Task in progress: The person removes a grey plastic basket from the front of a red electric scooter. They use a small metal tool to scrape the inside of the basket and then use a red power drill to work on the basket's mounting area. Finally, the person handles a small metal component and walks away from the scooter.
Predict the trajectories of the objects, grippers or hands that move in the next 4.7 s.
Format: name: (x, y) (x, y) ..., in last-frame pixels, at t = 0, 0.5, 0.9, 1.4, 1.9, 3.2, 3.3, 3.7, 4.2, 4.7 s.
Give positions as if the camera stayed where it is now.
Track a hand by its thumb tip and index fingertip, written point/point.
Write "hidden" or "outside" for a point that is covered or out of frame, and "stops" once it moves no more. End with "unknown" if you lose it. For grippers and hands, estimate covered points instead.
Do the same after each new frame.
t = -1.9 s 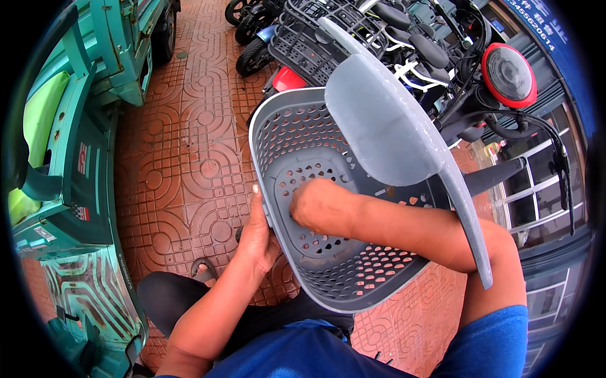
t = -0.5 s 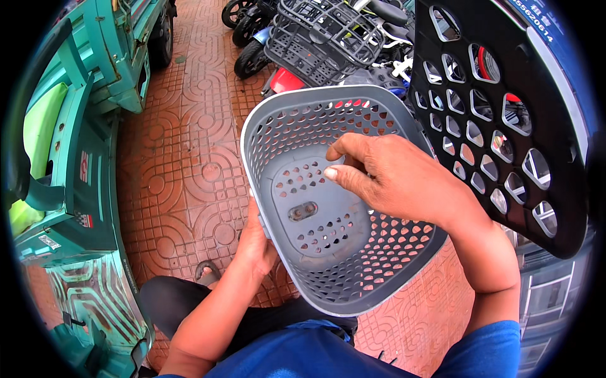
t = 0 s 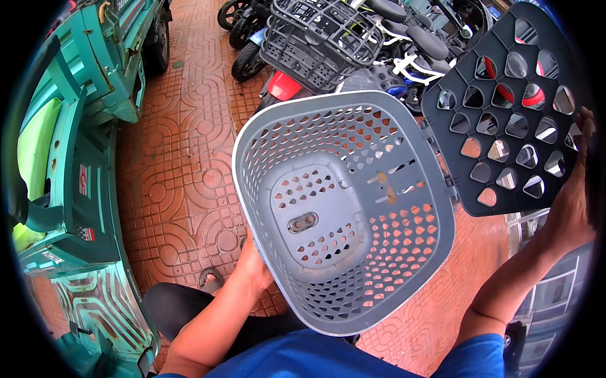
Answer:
grey plastic basket with hinged lid: (346, 208) (354, 230) (353, 231) (348, 221) (341, 210) (382, 155) (400, 149) (464, 110) (457, 120) (366, 180)
red and black cordless drill: hidden hidden hidden hidden hidden (535, 53) (535, 53) (473, 116) (502, 142) hidden
left hand: (260, 211)/(288, 212) (263, 228)/(289, 231) (270, 222)/(293, 229) (266, 221)/(287, 229) (257, 218)/(277, 226) (548, 186)/(509, 159) (555, 176)/(512, 155) (573, 139)/(539, 138) (575, 125)/(543, 130) (576, 124)/(541, 129)

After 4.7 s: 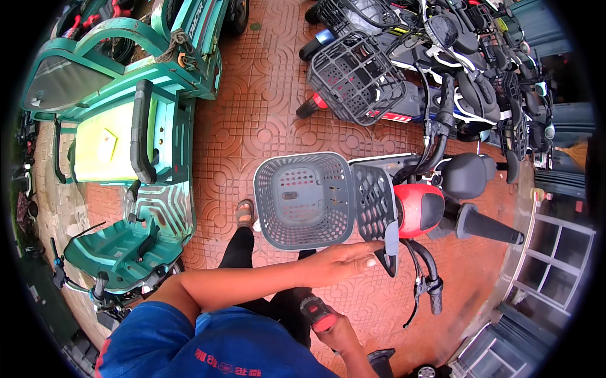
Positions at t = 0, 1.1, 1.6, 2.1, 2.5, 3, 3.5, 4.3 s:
red and black cordless drill: (320, 316) (292, 214) (285, 213) (283, 205) (279, 203) stops
left hand: (372, 264)/(381, 245) (237, 198)/(250, 196) (273, 187)/(290, 190) (271, 189)/(292, 196) stops
right hand: (315, 322)/(318, 309) (306, 229)/(306, 214) (305, 234)/(305, 220) (304, 236)/(303, 218) (300, 238)/(302, 212) stops

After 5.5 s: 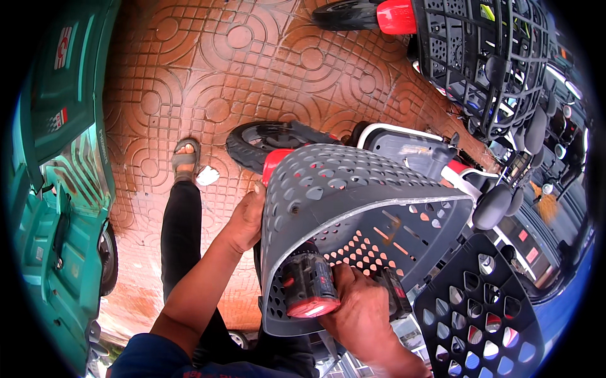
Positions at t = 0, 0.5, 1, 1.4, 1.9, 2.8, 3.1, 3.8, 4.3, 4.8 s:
red and black cordless drill: (315, 283) (315, 282) (316, 280) (317, 279) (315, 278) (315, 270) (319, 263) (331, 273) (323, 271) (330, 272)
right hand: (319, 304)/(335, 277) (320, 299)/(338, 280) (317, 298)/(338, 280) (320, 297)/(339, 277) (320, 297)/(337, 278) (321, 279)/(336, 275) (324, 274)/(337, 271) (339, 290)/(349, 275) (333, 288)/(344, 274) (339, 293)/(349, 274)

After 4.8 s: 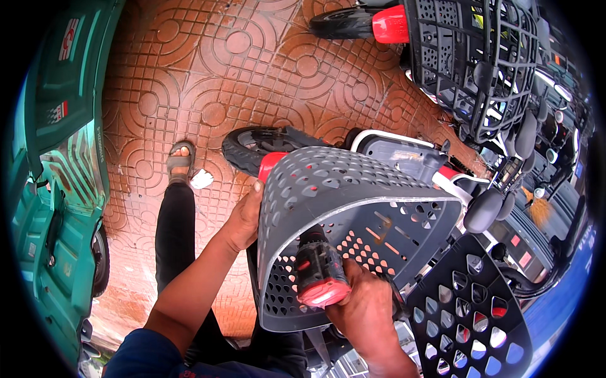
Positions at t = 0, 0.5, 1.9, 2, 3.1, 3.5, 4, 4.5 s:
right hand: (333, 292)/(343, 273) (334, 295)/(341, 270) (333, 299)/(343, 273) (333, 299)/(343, 273) (322, 284)/(340, 277) (321, 278)/(341, 279) (316, 272)/(339, 274) (321, 267)/(337, 270)

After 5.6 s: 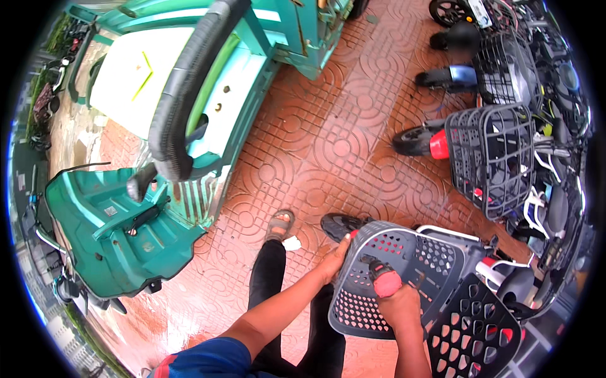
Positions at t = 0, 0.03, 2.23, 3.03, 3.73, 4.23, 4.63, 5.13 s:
grey plastic basket with hinged lid: (400, 280) (398, 279) (420, 347) stops
red and black cordless drill: (386, 281) (388, 282) (469, 354) (525, 280) (530, 290) stops
small metal bolt with nut: hidden hidden hidden hidden hidden hidden (423, 246) (453, 328)
left hand: (346, 236)/(353, 243) (344, 237)/(352, 242) outside/(341, 370) (402, 370)/(394, 366) (392, 374)/(384, 370) outside outside (430, 352)/(430, 345)
right hand: (384, 295)/(389, 293) (383, 295)/(389, 294) (459, 360)/(473, 348) (523, 283)/(528, 273) (434, 298)/(435, 295) (413, 255)/(415, 253) (419, 252)/(417, 251) (452, 331)/(454, 328)

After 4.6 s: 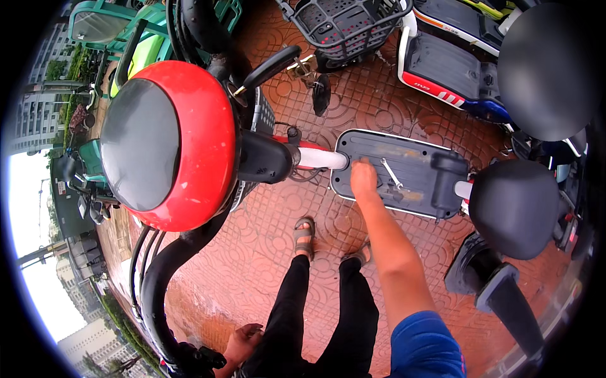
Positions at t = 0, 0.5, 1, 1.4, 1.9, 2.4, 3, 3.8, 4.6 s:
small metal bolt with nut: (361, 161) (350, 252) (320, 339) (314, 353) outside outside hidden hidden hidden
left hand: (263, 334)/(261, 328) (309, 289)/(312, 275) (313, 344)/(311, 336) (307, 359)/(308, 349) outside outside unknown
right hand: (355, 167)/(354, 168) (351, 259)/(353, 252) (324, 343)/(322, 333) (315, 357)/(314, 348) outside unknown

